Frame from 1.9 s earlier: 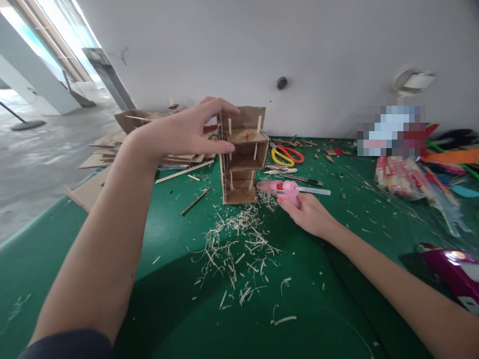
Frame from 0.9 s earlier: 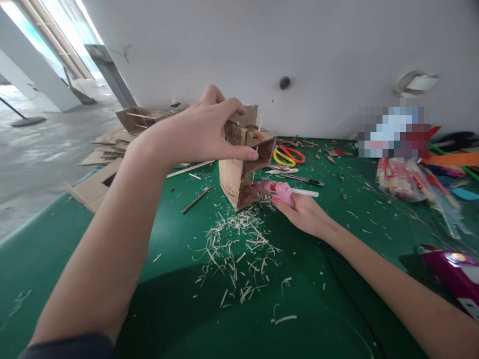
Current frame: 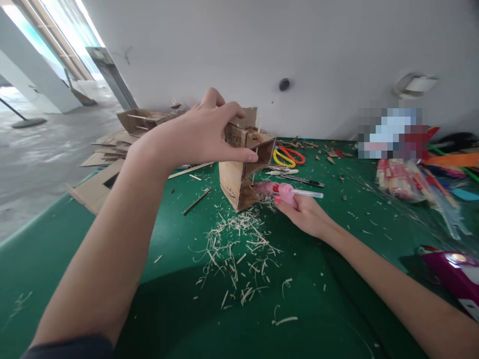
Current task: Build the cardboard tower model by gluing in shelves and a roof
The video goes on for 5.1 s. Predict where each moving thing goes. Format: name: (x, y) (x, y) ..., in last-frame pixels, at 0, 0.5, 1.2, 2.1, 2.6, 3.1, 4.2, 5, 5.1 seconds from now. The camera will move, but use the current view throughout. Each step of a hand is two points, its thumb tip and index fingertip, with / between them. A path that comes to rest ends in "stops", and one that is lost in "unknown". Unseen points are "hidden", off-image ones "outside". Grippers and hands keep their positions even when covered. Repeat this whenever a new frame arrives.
pink hot glue gun: (282, 191) (280, 190) (280, 188) (282, 190) (281, 188) (296, 185) (299, 191) stops
left hand: (257, 158)/(242, 119) (251, 156)/(243, 119) (261, 158)/(244, 120) (257, 159)/(245, 121) (256, 158)/(246, 120) (245, 153)/(246, 108) (231, 145)/(233, 119) stops
right hand: (274, 200)/(289, 212) (273, 200)/(286, 211) (272, 197)/(290, 211) (274, 198)/(292, 210) (273, 198)/(292, 211) (287, 195)/(286, 208) (292, 200)/(301, 211) stops

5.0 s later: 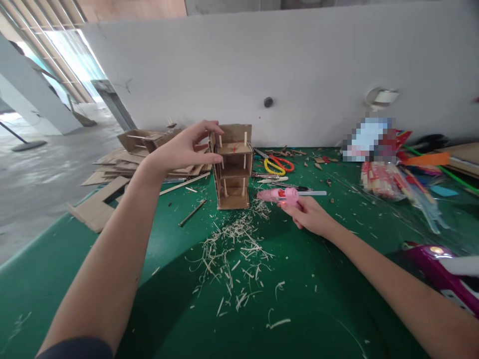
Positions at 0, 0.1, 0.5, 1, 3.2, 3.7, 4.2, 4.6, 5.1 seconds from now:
pink hot glue gun: (285, 196) (286, 195) (285, 197) (284, 197) (327, 173) stops
small cardboard piece with black print: hidden hidden hidden hidden (126, 186) (141, 183) (157, 179) hidden hidden
left hand: (222, 160)/(223, 137) (221, 160)/(223, 138) (221, 160)/(225, 136) (222, 160)/(227, 130) (179, 166)/(181, 164) (141, 194)/(141, 189) (154, 181)/(157, 173) (185, 171)/(190, 166) (180, 161)/(182, 158)
right hand: (280, 206)/(288, 215) (280, 206)/(288, 215) (280, 205)/(285, 214) (279, 204)/(290, 215) (326, 192)/(342, 208) (286, 240)/(308, 247) (275, 246)/(291, 250) (258, 240)/(253, 226) (246, 220)/(241, 209)

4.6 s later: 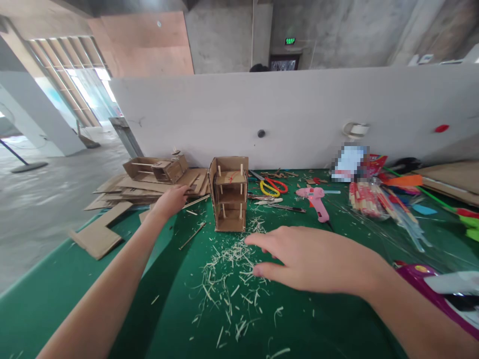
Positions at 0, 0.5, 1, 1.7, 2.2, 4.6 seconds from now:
cardboard tower with shelves: (229, 194) (229, 194) (229, 194) (213, 168) (216, 163) (225, 182)
left hand: (187, 196)/(192, 190) (184, 187)/(185, 183) (214, 206)/(216, 171) (208, 178)/(204, 160) (212, 170)/(205, 155) (124, 222)/(111, 222)
right hand: (256, 263)/(251, 250) (245, 244)/(240, 232) (251, 239)/(256, 235) (257, 241)/(265, 240) (260, 247)/(270, 248) (261, 248)/(268, 247)

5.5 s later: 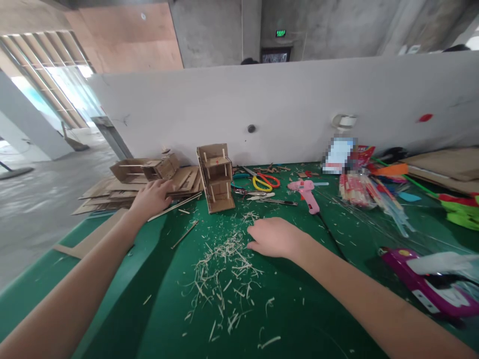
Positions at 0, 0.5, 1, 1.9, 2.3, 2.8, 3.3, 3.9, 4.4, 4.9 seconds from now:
cardboard model with long sticks and round top: (145, 169) (145, 169) (145, 169) (145, 169) (145, 169) (145, 162) (137, 175) (140, 184) (139, 178) (138, 174)
large rectangular cardboard sheet: (135, 184) (134, 183) (137, 182) (143, 179) (137, 177) (131, 177) (152, 189) (149, 205) (164, 204) (154, 199)
left hand: (171, 196)/(172, 183) (174, 183)/(180, 179) unknown
right hand: (251, 245)/(259, 242) (251, 244)/(258, 241) (250, 244)/(257, 240) (250, 245)/(257, 242) (250, 246)/(257, 242) (250, 245)/(256, 241) (248, 244)/(254, 240) (190, 230)/(198, 205) (182, 231)/(179, 220) (172, 233)/(170, 221)

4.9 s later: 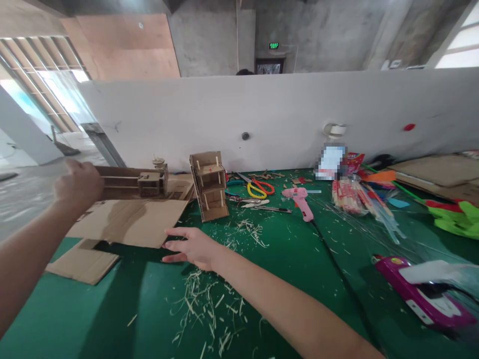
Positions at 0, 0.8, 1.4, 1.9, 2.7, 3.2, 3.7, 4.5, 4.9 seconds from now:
cardboard model with long sticks and round top: (127, 182) (152, 160) (137, 159) (127, 157) (130, 161) stops
large rectangular cardboard sheet: (131, 222) (152, 244) (165, 257) (171, 257) (218, 263) (220, 259) (204, 283) (244, 222) (245, 217)
pile of wood shavings: (210, 292) (210, 292) (210, 292) (210, 292) (210, 292) (210, 292) (210, 292) (207, 287) (172, 274)
left hand: (102, 173)/(85, 161) (152, 138)/(153, 136) unknown
right hand: (160, 247)/(160, 233) (190, 296)/(185, 257) (221, 317)/(205, 278) (227, 305)/(210, 278) (272, 257)/(262, 247) (264, 245)/(260, 234) (254, 271)/(250, 229) (289, 212)/(286, 201) (295, 209)/(291, 199)

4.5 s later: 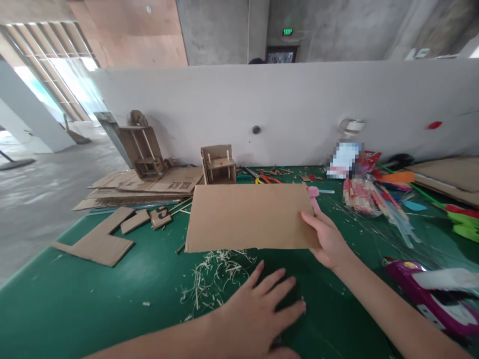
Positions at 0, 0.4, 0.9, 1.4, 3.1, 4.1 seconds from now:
large rectangular cardboard sheet: (252, 216) (254, 212) (261, 204) (266, 198) (267, 202) (296, 166)
L-shaped cardboard offcut: (100, 242) (100, 242) (100, 242) (100, 242) (93, 234) (98, 239)
pile of wood shavings: (217, 276) (184, 262) (187, 258) (190, 266) (189, 259) (189, 259)
left hand: outside/(308, 310) (225, 276)/(236, 253) (261, 258)/(260, 232) (198, 232)/(197, 229) (138, 218)/(134, 212) (269, 253)/(263, 222)
right hand: (300, 209)/(297, 197) (307, 206)/(301, 196) (314, 205)/(310, 198) (319, 202)/(316, 195) (317, 204)/(316, 197) (352, 193)/(350, 187)

